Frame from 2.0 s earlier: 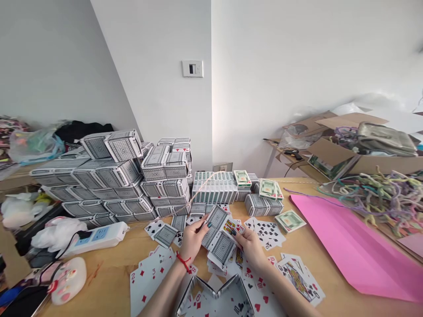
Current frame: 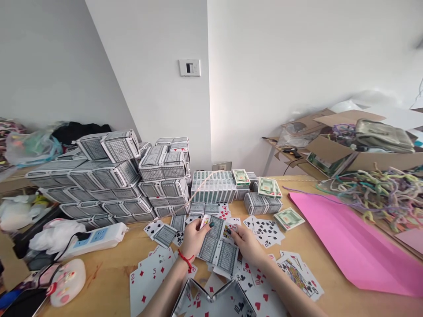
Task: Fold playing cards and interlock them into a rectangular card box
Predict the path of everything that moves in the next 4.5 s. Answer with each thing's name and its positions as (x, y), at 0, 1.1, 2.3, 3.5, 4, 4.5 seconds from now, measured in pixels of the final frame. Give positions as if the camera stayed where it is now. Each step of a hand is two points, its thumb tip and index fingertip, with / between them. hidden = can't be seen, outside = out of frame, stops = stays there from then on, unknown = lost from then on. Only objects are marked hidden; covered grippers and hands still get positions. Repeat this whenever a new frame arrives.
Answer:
left hand: (211, 224)/(209, 230) (212, 226)/(212, 226) (214, 228)/(216, 222) (211, 226)/(214, 220) (216, 230)/(213, 221) (217, 230)/(216, 220)
right hand: (230, 231)/(236, 242) (226, 230)/(234, 239) (220, 234)/(223, 240) (231, 222)/(229, 232) (223, 235)/(222, 226) (222, 236)/(226, 223)

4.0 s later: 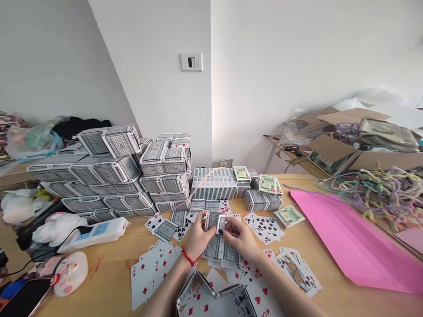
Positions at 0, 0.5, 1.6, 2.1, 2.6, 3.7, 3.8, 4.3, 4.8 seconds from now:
interlocked playing card panel: (219, 238) (219, 239) (219, 232) (218, 227) (219, 229) (220, 237) (220, 237) (220, 231) (219, 227)
left hand: (216, 226)/(213, 217) (217, 226)/(217, 216) (210, 222)/(209, 213) (213, 226)/(208, 209) unknown
right hand: (223, 231)/(222, 223) (222, 232)/(226, 220) (231, 230)/(227, 224) (230, 225)/(230, 223) (227, 230)/(227, 226) (236, 223)/(233, 220) (236, 223)/(232, 219) (238, 223)/(234, 210) (235, 253)/(239, 204)

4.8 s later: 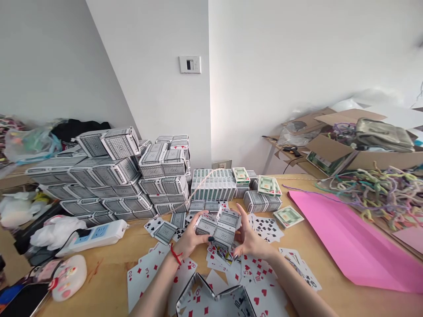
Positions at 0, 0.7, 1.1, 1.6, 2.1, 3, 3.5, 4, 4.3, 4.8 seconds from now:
interlocked playing card panel: (219, 229) (220, 231) (219, 228) (206, 214) (200, 209) (202, 212) (202, 209) (206, 211) stops
open playing card box frame: (215, 299) (215, 299) (215, 299) (215, 299) (224, 280) (220, 270) (222, 250) (221, 252) (223, 255) (221, 255)
left hand: (212, 238)/(209, 214) (215, 246)/(210, 216) (214, 241)/(209, 214) (203, 225)/(196, 205) (197, 221)/(189, 203) (198, 221)/(191, 204) (198, 220)/(190, 204) (201, 221)/(191, 205) stops
right hand: (234, 254)/(238, 205) (231, 250)/(238, 208) (232, 251)/(240, 205) (238, 282)/(228, 271) (247, 246)/(236, 251) (233, 244)/(228, 252) (235, 232)/(235, 210) (232, 235)/(233, 217) (232, 235)/(235, 219) (232, 234)/(236, 214)

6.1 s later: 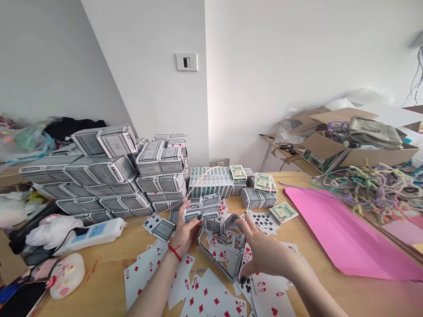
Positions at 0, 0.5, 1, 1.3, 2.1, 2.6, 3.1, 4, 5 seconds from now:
interlocked playing card panel: (202, 210) (202, 210) (201, 210) (203, 210) (228, 217) (240, 224) (229, 232) (230, 226) (225, 228)
open playing card box frame: (221, 246) (216, 249) (220, 244) (223, 241) (224, 259) stops
left hand: (198, 216)/(189, 202) (198, 216)/(190, 203) (197, 216)/(189, 202) (199, 218)/(190, 202) (220, 237)/(215, 208) (227, 257)/(223, 205) (235, 254)/(229, 217) (227, 250)/(226, 224) (210, 250)/(216, 217)
right hand: (247, 278)/(236, 229) (243, 282)/(230, 250) unknown

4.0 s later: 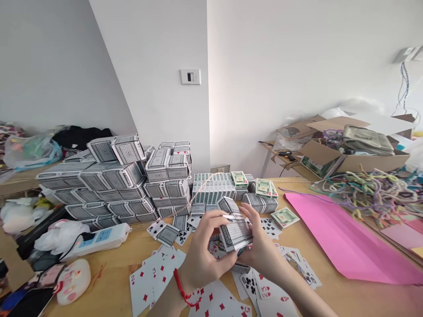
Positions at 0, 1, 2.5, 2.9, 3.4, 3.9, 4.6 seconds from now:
interlocked playing card panel: (234, 228) (229, 231) (233, 238) stops
left hand: (232, 250)/(231, 225) (215, 252)/(220, 221) (210, 254)/(224, 224) (210, 250)/(224, 223) (208, 248)/(224, 223) (210, 248)/(223, 222) (215, 250)/(221, 225)
right hand: (239, 251)/(243, 207) (243, 238)/(239, 223) (247, 248)/(241, 229) (246, 247)/(240, 230) (246, 246)/(240, 229) (247, 246)/(242, 231) (249, 242)/(242, 226)

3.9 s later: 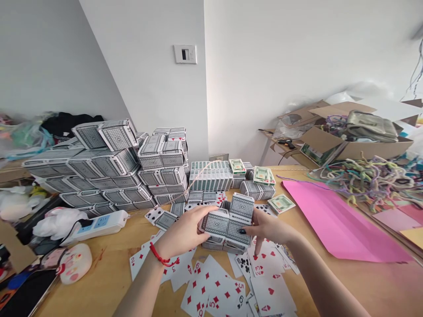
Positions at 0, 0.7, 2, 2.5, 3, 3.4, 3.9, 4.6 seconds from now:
interlocked playing card panel: (229, 224) (229, 224) (230, 221) (231, 223) (231, 217) (253, 192) (260, 188) (259, 190)
open playing card box frame: (225, 243) (225, 243) (225, 243) (225, 243) (225, 243) (225, 243) (227, 229) (218, 224)
left hand: (206, 234)/(219, 209) (211, 235)/(217, 212) (209, 236)/(216, 211) (207, 239)/(221, 212) (209, 232)/(216, 203) (212, 222)/(217, 203) (222, 217)/(233, 213) (209, 221)/(221, 211)
right hand: (242, 231)/(238, 217) (244, 228)/(238, 212) (243, 220)/(244, 213) (246, 221)/(246, 213) (246, 216)/(245, 207) (265, 196)/(266, 188) (274, 193)/(273, 185) (272, 193)/(270, 187)

